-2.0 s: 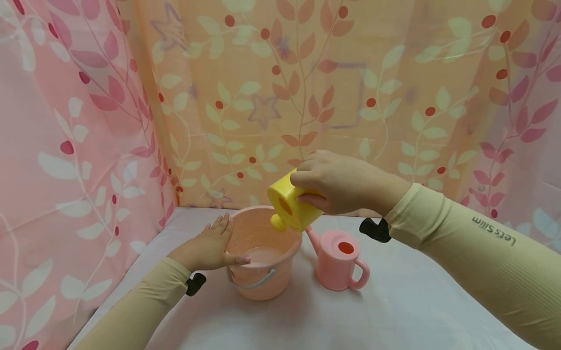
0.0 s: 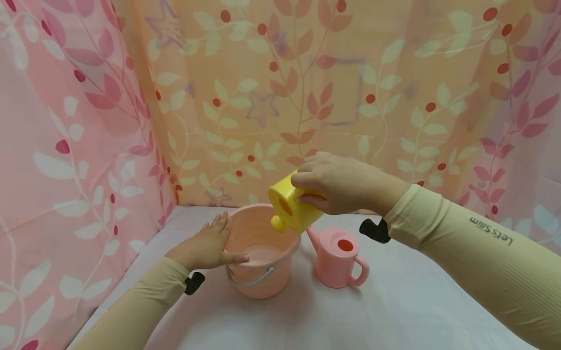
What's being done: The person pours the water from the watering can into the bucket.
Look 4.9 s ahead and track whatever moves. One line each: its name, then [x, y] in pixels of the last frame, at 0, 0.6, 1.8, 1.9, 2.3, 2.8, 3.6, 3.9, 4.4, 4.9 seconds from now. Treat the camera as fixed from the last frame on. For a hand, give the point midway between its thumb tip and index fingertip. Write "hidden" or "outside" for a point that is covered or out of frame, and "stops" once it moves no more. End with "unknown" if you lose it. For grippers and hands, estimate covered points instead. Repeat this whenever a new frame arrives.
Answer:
yellow watering can: [295, 202] [295, 203] [310, 203] [310, 204] [317, 203] [332, 203] [341, 202] [344, 203] [349, 205] [360, 208]
right hand: [304, 199] [305, 200] [319, 201] [321, 200] [327, 199] [338, 196] [356, 187] [362, 186] [372, 190] [390, 192]

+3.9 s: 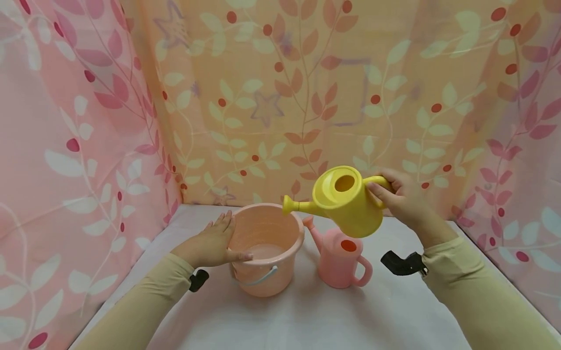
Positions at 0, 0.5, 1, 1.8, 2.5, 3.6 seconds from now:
yellow watering can: [348, 203] [353, 205] [364, 208] [389, 216] [410, 233] hidden
right hand: [366, 187] [376, 191] [394, 193] [420, 205] [440, 229] unknown

